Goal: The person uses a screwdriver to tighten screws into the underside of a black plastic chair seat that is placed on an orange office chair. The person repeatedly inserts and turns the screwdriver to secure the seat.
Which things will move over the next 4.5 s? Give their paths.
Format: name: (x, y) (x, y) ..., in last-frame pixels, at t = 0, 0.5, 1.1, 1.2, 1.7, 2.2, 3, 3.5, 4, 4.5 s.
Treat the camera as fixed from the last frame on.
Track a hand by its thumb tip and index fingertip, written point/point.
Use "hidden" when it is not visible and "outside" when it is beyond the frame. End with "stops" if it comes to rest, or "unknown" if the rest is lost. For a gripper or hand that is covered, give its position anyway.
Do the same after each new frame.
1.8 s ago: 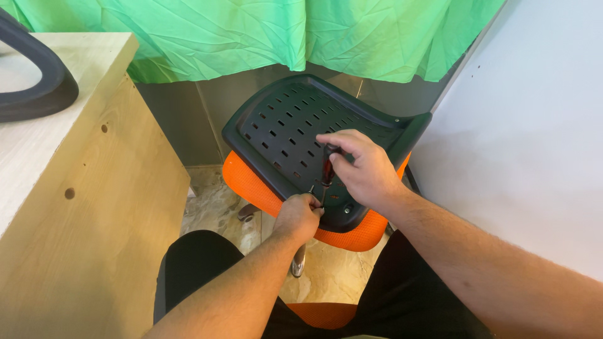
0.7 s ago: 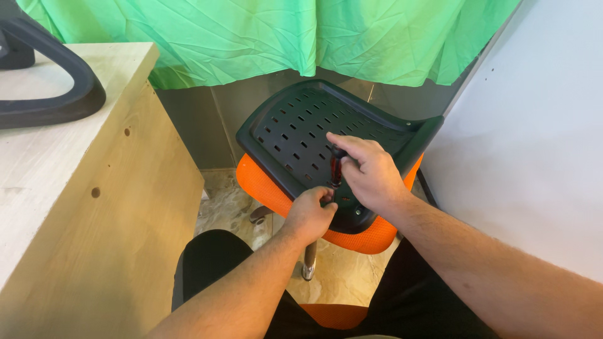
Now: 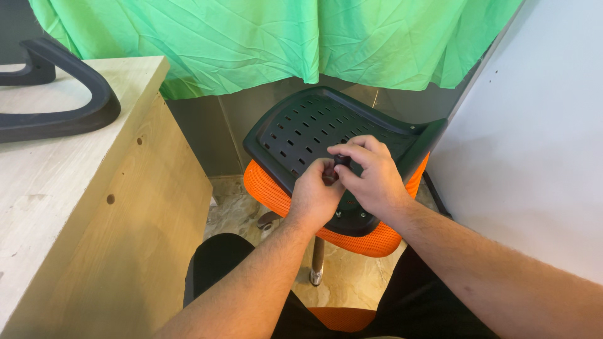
right hand: (342, 171)/(334, 150) (342, 167)/(336, 144) (349, 162)/(340, 149) (353, 155)/(343, 138) (347, 156)/(342, 136) (349, 159)/(345, 142) (345, 159)/(339, 149) (352, 152)/(342, 141) (346, 158)/(339, 148) (351, 153)/(340, 143)

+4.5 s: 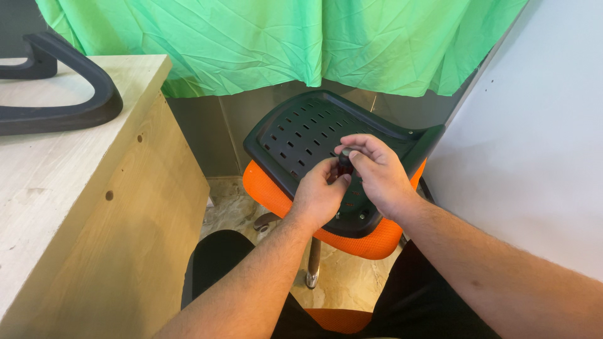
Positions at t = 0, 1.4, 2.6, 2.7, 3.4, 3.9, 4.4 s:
left hand: (350, 177)/(343, 164) (347, 183)/(340, 169) (347, 182)/(341, 169) (347, 184)/(339, 173) (346, 181)/(342, 168) (348, 184)/(340, 174) (344, 211)/(337, 196)

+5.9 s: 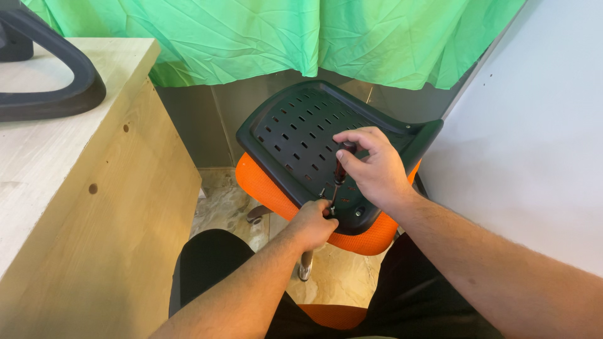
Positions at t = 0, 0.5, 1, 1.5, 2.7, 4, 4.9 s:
left hand: (335, 221)/(330, 203) (331, 210)/(329, 203) stops
right hand: (342, 152)/(336, 138) (351, 148)/(337, 133) (343, 154)/(338, 135) (346, 147)/(343, 119) (343, 150)/(339, 134) (347, 149)/(341, 132) (355, 149)/(342, 131)

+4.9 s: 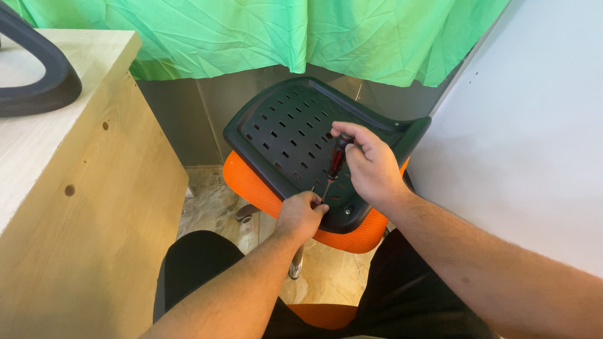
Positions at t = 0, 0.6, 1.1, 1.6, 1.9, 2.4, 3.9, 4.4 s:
red and black screwdriver: (335, 164) (334, 165) (332, 166) (336, 166) (334, 167) (333, 164) (329, 163) (356, 163)
left hand: (325, 207)/(321, 205) (325, 208)/(321, 204) (324, 206)/(324, 201) (324, 207)/(323, 203) (324, 207)/(324, 204) (325, 207)/(322, 204) (323, 202)/(315, 204) (325, 205)/(320, 191)
right hand: (347, 147)/(334, 128) (344, 144)/(337, 124) (336, 146)/(332, 129) (340, 145)/(336, 132) (338, 145)/(334, 128) (341, 142)/(334, 130) (333, 156)/(334, 121) (360, 164)/(363, 148)

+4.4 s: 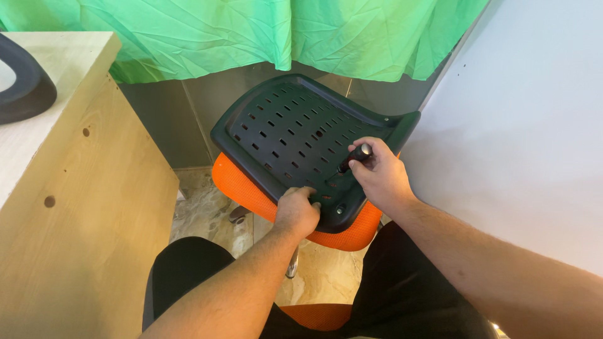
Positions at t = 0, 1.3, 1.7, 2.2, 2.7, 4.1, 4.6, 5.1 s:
red and black screwdriver: (349, 162) (348, 166) (356, 166) (357, 169) (349, 173) (331, 173) stops
black perforated plastic chair seat: (307, 142) (307, 142) (307, 144) (305, 148) (301, 150) stops
left hand: (318, 205)/(313, 191) (343, 202)/(331, 209) (339, 204)/(330, 204) (329, 203)/(324, 202) (319, 208)/(316, 205) (307, 208)/(282, 213) (309, 211)/(282, 215) (309, 213)/(279, 213)
right hand: (352, 163)/(355, 146) (350, 165)/(351, 151) (358, 160)/(362, 145) (362, 155)/(372, 141) (351, 158)/(359, 143) (335, 165)/(339, 131) (330, 162)/(322, 136) (335, 154)/(326, 130)

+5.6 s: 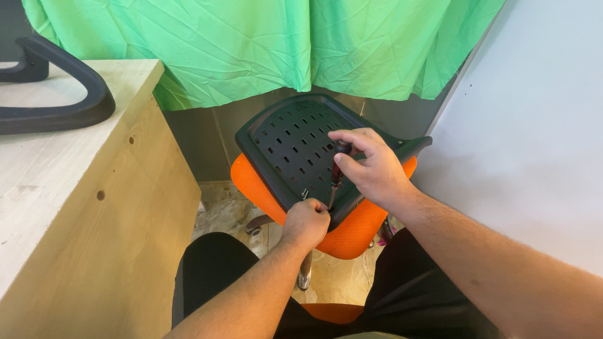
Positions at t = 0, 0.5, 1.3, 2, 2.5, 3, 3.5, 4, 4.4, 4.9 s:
left hand: (325, 212)/(325, 210) (343, 180)/(339, 167) (327, 215)/(328, 213) (324, 213)/(327, 209) (331, 210)/(328, 213) (348, 179)/(343, 163) (347, 176)/(341, 168) (347, 177)/(342, 168) stops
right hand: (340, 157)/(332, 139) (350, 154)/(338, 134) (348, 152)/(335, 138) (348, 149)/(338, 133) (356, 145)/(342, 131) (345, 155)/(336, 137) (348, 147)/(337, 137) (348, 144)/(340, 133) (344, 154)/(342, 132) (346, 148)/(340, 134)

